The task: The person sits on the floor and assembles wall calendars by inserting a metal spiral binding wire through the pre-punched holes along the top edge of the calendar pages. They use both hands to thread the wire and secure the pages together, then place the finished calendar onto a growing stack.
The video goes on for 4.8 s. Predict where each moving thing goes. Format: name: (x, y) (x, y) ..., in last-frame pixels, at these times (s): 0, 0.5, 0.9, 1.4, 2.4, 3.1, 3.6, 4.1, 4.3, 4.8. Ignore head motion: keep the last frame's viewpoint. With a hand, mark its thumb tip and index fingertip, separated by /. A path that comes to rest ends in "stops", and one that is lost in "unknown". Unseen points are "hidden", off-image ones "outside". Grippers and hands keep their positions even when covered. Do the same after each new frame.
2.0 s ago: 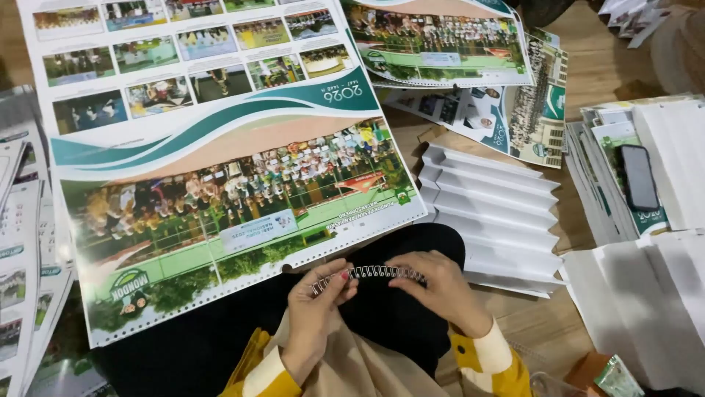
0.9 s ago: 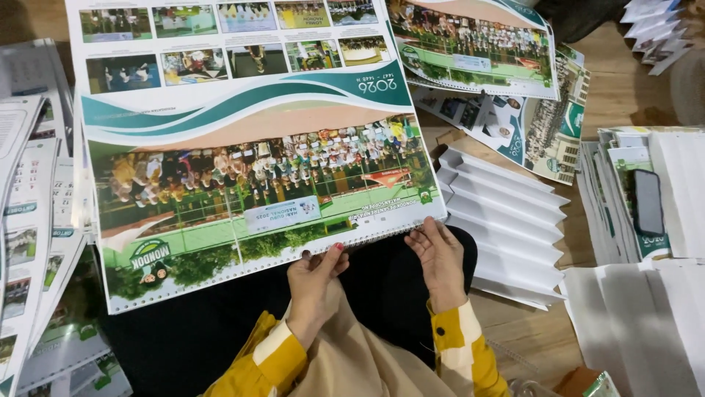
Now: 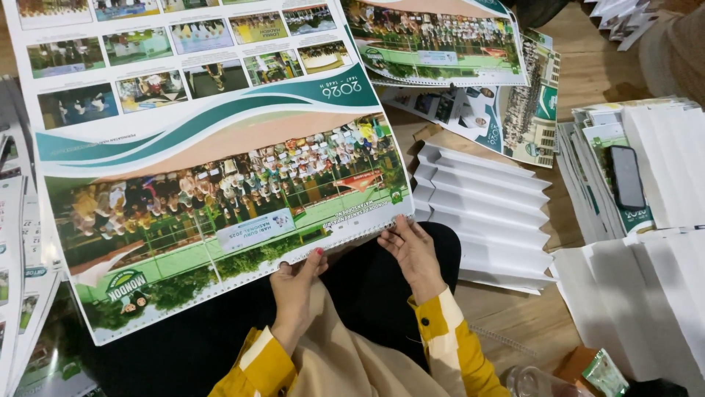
metal spiral binding wire: (355, 240) (352, 241) (350, 242) (354, 248) (383, 283) (423, 223) (423, 222) (431, 216) (431, 216) (426, 209)
left hand: (317, 251)/(300, 262) (314, 249)/(303, 258) (310, 256)/(309, 263) (311, 268)/(313, 264) (288, 259)/(298, 256) (286, 267)/(292, 265) stops
right hand: (399, 217)/(397, 219) (401, 215)/(400, 222) (393, 216)/(393, 224) (402, 228)/(401, 218) (418, 232)/(413, 225) (410, 215)/(412, 200) (408, 218)/(413, 198) (411, 216)/(416, 192) (410, 216)/(413, 197) (407, 209)/(411, 191)

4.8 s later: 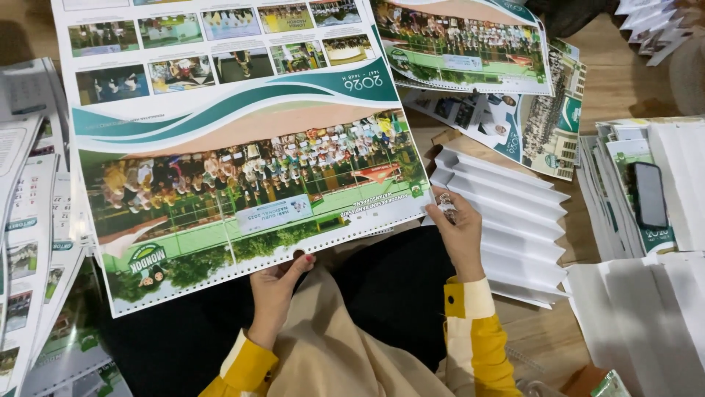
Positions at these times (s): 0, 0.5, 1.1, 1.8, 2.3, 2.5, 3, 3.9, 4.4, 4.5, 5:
metal spiral binding wire: (446, 206) (445, 209) (415, 277) (390, 246) (380, 237) (380, 238) (373, 237) stops
left hand: (308, 259)/(308, 259) (307, 261)/(310, 259) (374, 317)/(382, 294) (359, 278)/(355, 250) (342, 253)/(348, 249) (340, 249)/(345, 248) (337, 248)/(329, 253) (336, 242)/(326, 255) (335, 239)/(321, 253) (337, 244)/(327, 254) (342, 242)/(340, 245)
right hand: (427, 205)/(432, 189) (425, 207)/(430, 191) (478, 228)/(476, 216) (439, 232)/(427, 225) (433, 222)/(424, 216) (427, 217)/(421, 216) (422, 214)/(416, 213) (416, 210)/(411, 219) (417, 212)/(417, 218) stops

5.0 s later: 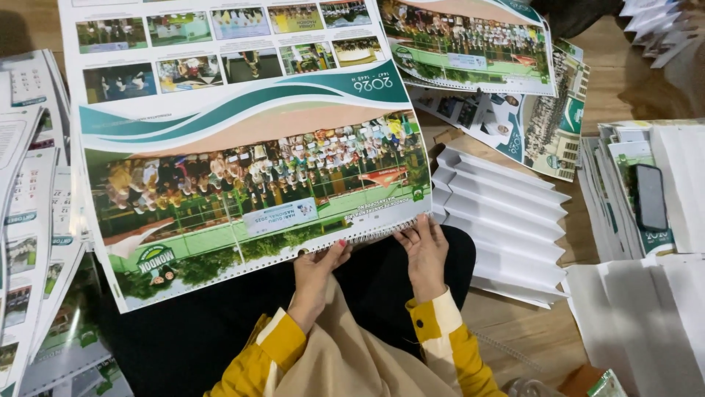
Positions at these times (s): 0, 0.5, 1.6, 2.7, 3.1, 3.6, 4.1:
left hand: (343, 242)/(341, 245) (338, 242)/(339, 250) (336, 251)/(339, 249) (338, 245)/(341, 257) stops

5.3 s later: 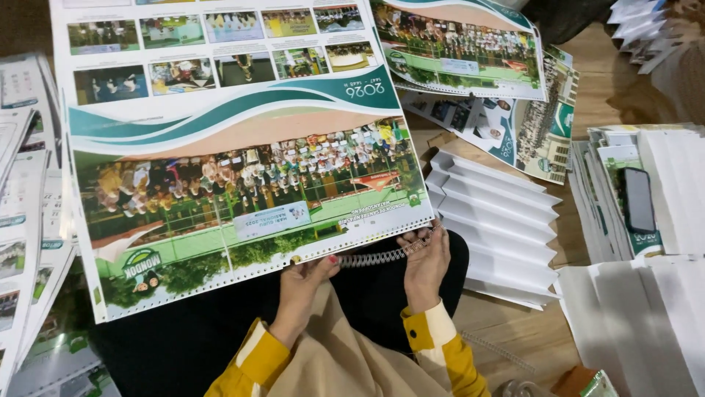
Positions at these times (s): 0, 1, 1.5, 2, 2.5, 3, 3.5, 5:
metal spiral binding wire: (377, 258) (429, 276) (440, 225) (409, 240) (408, 256) (406, 254) (462, 263) (369, 241)
left hand: (332, 260)/(330, 257) (296, 264)/(298, 262) (296, 263)/(298, 262) (341, 253)/(339, 252) (345, 254)/(340, 250) (342, 254)/(339, 252) (372, 307)/(376, 275) (329, 254)/(336, 251)
right hand: (438, 227)/(433, 218) (422, 215)/(424, 203) (417, 225)/(428, 200) (388, 236)/(392, 221) (360, 244)/(357, 243) (356, 245)/(356, 243) (531, 256)/(498, 245) (416, 224)/(411, 228)

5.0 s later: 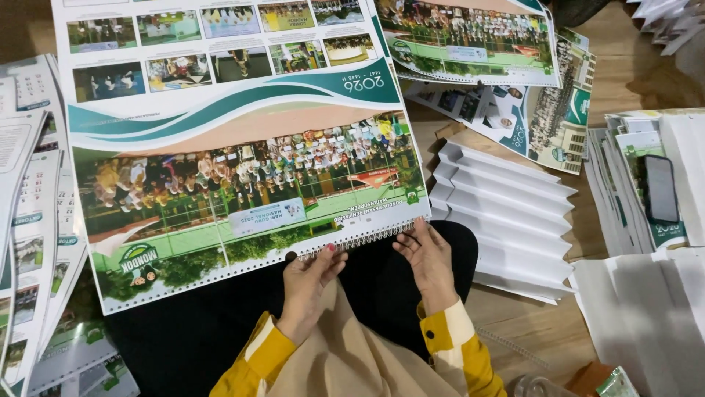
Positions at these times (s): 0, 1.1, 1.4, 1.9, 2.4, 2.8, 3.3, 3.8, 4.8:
2026 wall calendar: (240, 126) (237, 124) (239, 130) (243, 125) (234, 127) (233, 126) (287, 92) (316, 90) (341, 152)
metal spiral binding wire: (367, 238) (361, 238) (360, 237) (357, 238) (356, 238) (358, 239) (380, 219) stops
metal spiral binding wire: (512, 348) (512, 348) (512, 348) (512, 348) (512, 348) (512, 348) (512, 348) (512, 348) (490, 338)
left hand: (328, 250)/(336, 247) (335, 250)/(320, 264) (324, 247)/(297, 271) (328, 250)/(299, 265) (328, 251)/(294, 267) (320, 249)/(306, 262) (323, 221)/(310, 236) (313, 218)/(321, 224) (330, 224)/(330, 235)
right hand: (418, 220)/(413, 224) (407, 218)/(408, 220) (405, 219)/(402, 216) (403, 217)/(403, 213) (408, 219)/(404, 216) (407, 216)/(402, 212) (469, 208)/(460, 198) (514, 279)/(519, 296) (509, 340)/(513, 337)

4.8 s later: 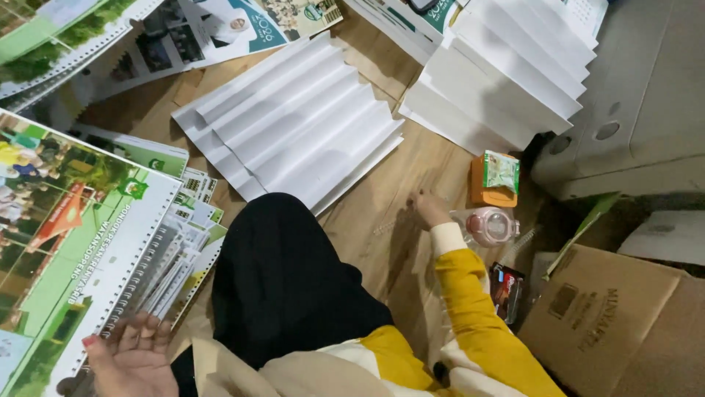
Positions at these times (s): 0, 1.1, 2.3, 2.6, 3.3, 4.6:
2026 wall calendar: (39, 243) outside outside outside outside outside
metal spiral binding wire: (394, 221) outside outside outside outside outside
left hand: (91, 335)/(132, 323) outside outside outside outside outside
right hand: (407, 209)/(409, 202) (139, 381)/(134, 377) outside (79, 395)/(95, 391) outside/(76, 395) (74, 392)/(94, 396)

